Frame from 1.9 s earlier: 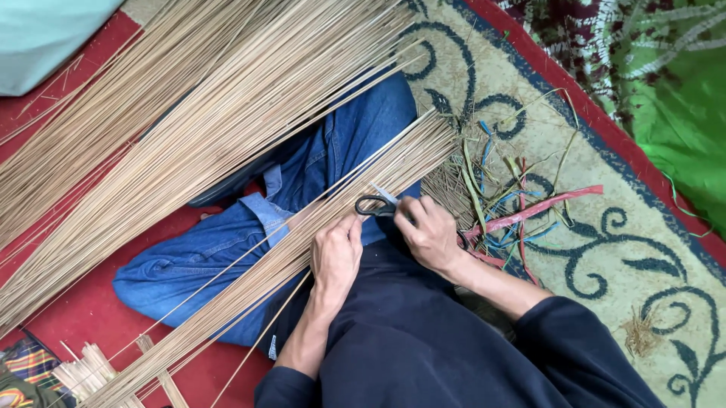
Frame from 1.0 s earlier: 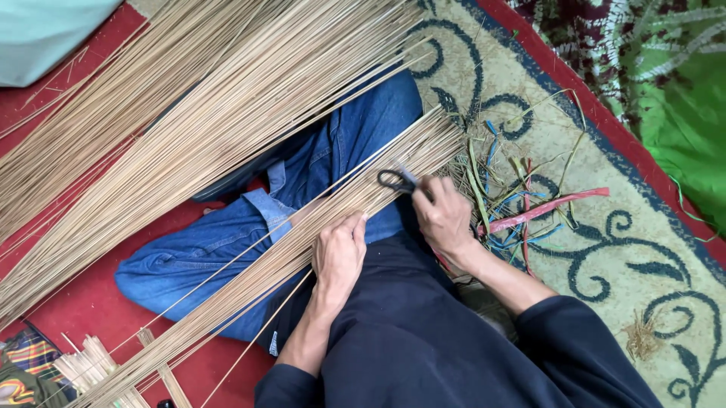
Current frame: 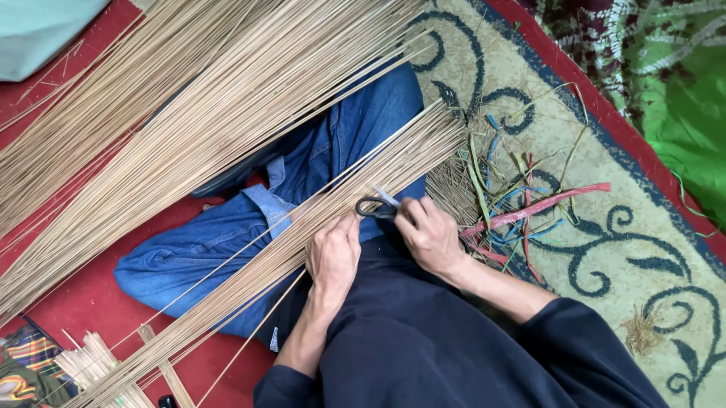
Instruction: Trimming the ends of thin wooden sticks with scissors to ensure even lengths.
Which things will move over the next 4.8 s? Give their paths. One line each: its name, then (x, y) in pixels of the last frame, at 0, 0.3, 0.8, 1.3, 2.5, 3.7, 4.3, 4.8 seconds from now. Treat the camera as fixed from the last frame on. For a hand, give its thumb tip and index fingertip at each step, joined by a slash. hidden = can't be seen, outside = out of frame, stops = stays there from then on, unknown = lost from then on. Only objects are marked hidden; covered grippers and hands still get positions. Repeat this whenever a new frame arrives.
black-handled scissors: (392, 207) (390, 214) (419, 184) (393, 207) (414, 186) (518, 104) (479, 126) (471, 129)
single thin wooden stick: (303, 273) (305, 273) (308, 273) (308, 272) (307, 275) (274, 302) hidden hidden
right hand: (398, 216)/(403, 222) (394, 223)/(398, 227) (422, 192)/(428, 199) (400, 213)/(403, 219) (420, 191)/(425, 202) (507, 112)/(512, 101) (468, 135)/(465, 109) (460, 140)/(457, 122)

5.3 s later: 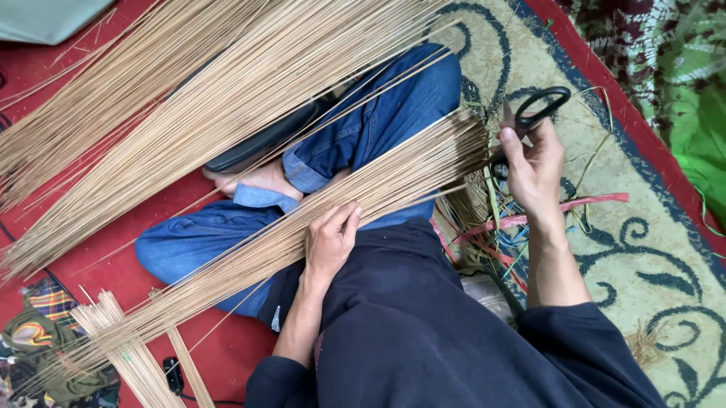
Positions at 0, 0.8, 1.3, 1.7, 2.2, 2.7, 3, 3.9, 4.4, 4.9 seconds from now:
black-handled scissors: (513, 129) (500, 123) (450, 181) (423, 196) (428, 191) (449, 169) (464, 160) (447, 177) (432, 182) (447, 167)
single thin wooden stick: hidden (320, 248) (320, 253) (327, 255) (329, 256) (322, 268) (320, 269) (316, 269) (314, 265) (309, 268)
left hand: (358, 211)/(360, 207) (396, 194)/(404, 193) (393, 188)/(401, 192) (398, 189)/(403, 190) (395, 190)/(399, 194) (394, 192)/(404, 205) (393, 196)/(402, 209) (386, 198)/(396, 212) (380, 200)/(389, 213) (378, 203)/(388, 215)
right hand: (510, 129)/(510, 123) (492, 125)/(497, 120) (460, 178)/(455, 182) (427, 201)/(426, 196) (439, 194)/(433, 190) (460, 173)/(456, 171) (479, 164)/(472, 164) (460, 178)/(456, 172) (441, 188)/(438, 184) (456, 174)/(455, 172)

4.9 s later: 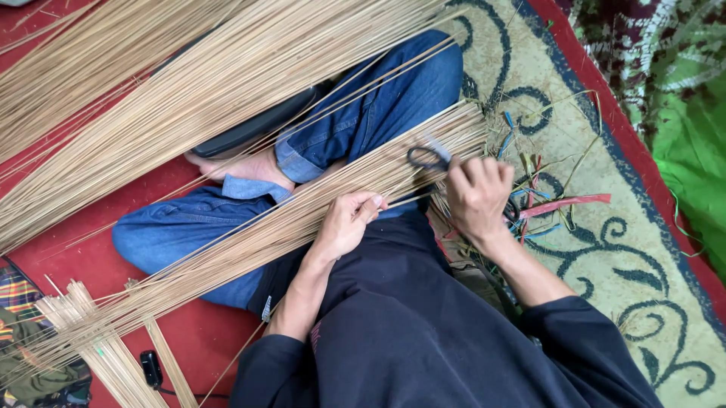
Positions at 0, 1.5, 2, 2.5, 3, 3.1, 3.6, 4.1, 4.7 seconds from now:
black-handled scissors: (448, 161) (430, 184) (467, 154) (460, 159) (432, 184) (462, 160) (439, 181) (525, 138) (477, 154)
left hand: (379, 195)/(389, 208) (380, 201)/(388, 212) (380, 201)/(388, 214) (377, 200)/(385, 210) (379, 201)/(387, 211) (379, 202)/(387, 213) (377, 204)/(385, 215) (376, 204)/(386, 214) (393, 212)/(399, 222)
right hand: (458, 169)/(456, 166) (435, 190)/(434, 185) (478, 160)/(474, 156) (472, 167)/(467, 161) (432, 202)/(436, 187) (473, 170)/(471, 166) (447, 186)/(442, 181) (517, 134)/(528, 138) (471, 154)/(475, 148)

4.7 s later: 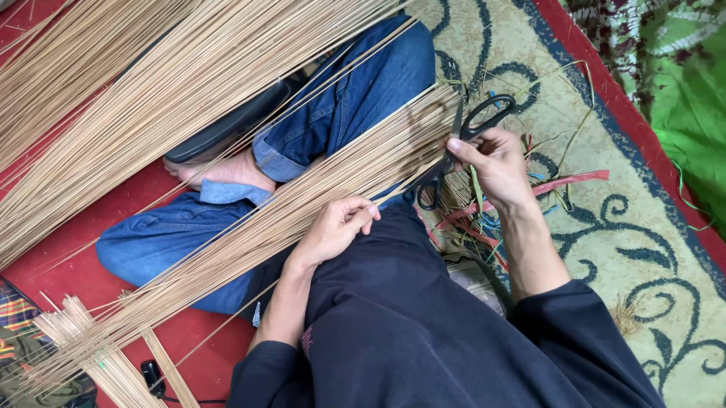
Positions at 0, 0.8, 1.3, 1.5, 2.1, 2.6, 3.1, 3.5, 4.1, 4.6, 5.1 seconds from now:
black-handled scissors: (456, 142) (423, 176) (409, 183) (415, 176) (426, 161) (428, 152) (413, 172) (432, 154) (416, 179) (430, 168) (429, 164)
single thin wooden stick: (294, 265) (301, 251) (303, 250) (303, 249) (311, 247) (310, 248) (310, 249) (316, 252) stops
left hand: (372, 209)/(379, 219) (385, 170)/(394, 188) (385, 170)/(393, 187) (383, 166)/(391, 184) (389, 171)/(396, 186) (385, 174)/(392, 190) (386, 178)/(394, 191) (391, 179)/(398, 197) (389, 179)/(397, 197) (392, 182)/(400, 198) (395, 182)/(401, 198)
right hand: (451, 142)/(454, 136) (428, 180)/(430, 172) (421, 186)/(417, 177) (429, 179)/(428, 171) (431, 165)/(443, 167) (433, 155)/(441, 162) (416, 177)/(429, 179) (434, 160)/(443, 164) (418, 189)/(430, 192) (431, 172)/(443, 176) (428, 172)/(441, 174)

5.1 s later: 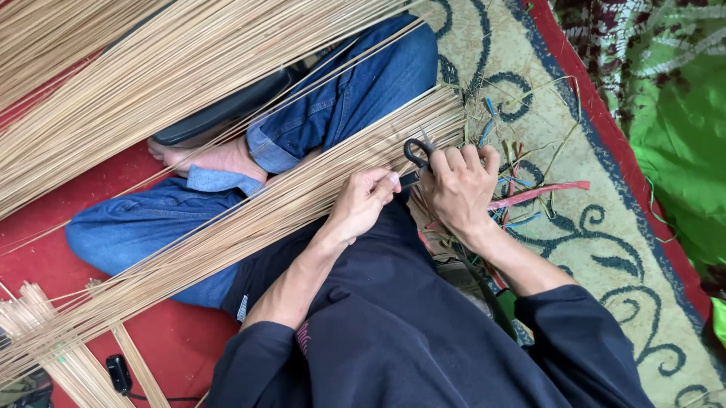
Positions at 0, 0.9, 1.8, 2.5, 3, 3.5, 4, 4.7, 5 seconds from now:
black-handled scissors: (430, 160) (426, 161) (423, 160) (429, 151) (415, 163) (419, 160) (418, 157) (410, 170) (427, 155)
right hand: (428, 168)/(441, 171) (422, 171)/(435, 173) (420, 167)/(434, 168) (426, 161)/(437, 160) (412, 172)/(426, 173) (418, 166)/(429, 169) (415, 165)/(425, 166) (414, 184)/(421, 181) (434, 162)/(440, 166)

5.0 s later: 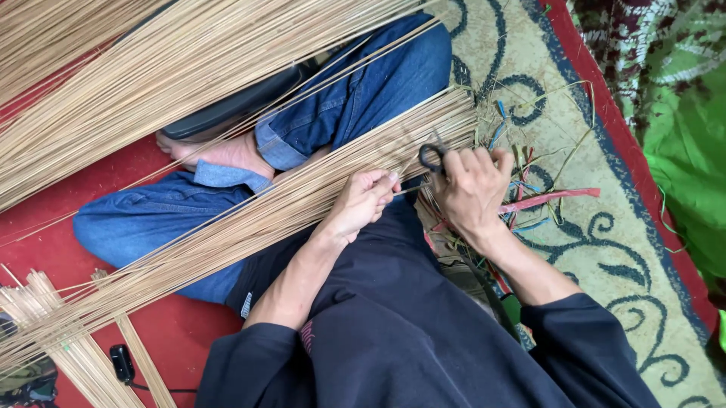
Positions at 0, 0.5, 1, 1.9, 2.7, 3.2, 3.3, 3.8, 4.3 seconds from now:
black-handled scissors: (442, 163) (446, 181) (463, 147) (493, 178) stops
left hand: (394, 174)/(401, 189) (398, 173)/(405, 189) (400, 178)/(406, 196) (404, 183)/(411, 191) (409, 192)/(414, 198) (412, 189)/(416, 194) (412, 192)/(416, 199) (407, 199)/(413, 207) (399, 187)/(403, 205)
right hand: (445, 166)/(451, 170) (435, 185)/(446, 183) (450, 150)/(462, 150) (497, 170)/(524, 161) (436, 169)/(439, 172) (434, 181)/(450, 142) (418, 197)/(426, 174) (442, 185)/(435, 188) (456, 155)/(466, 157)

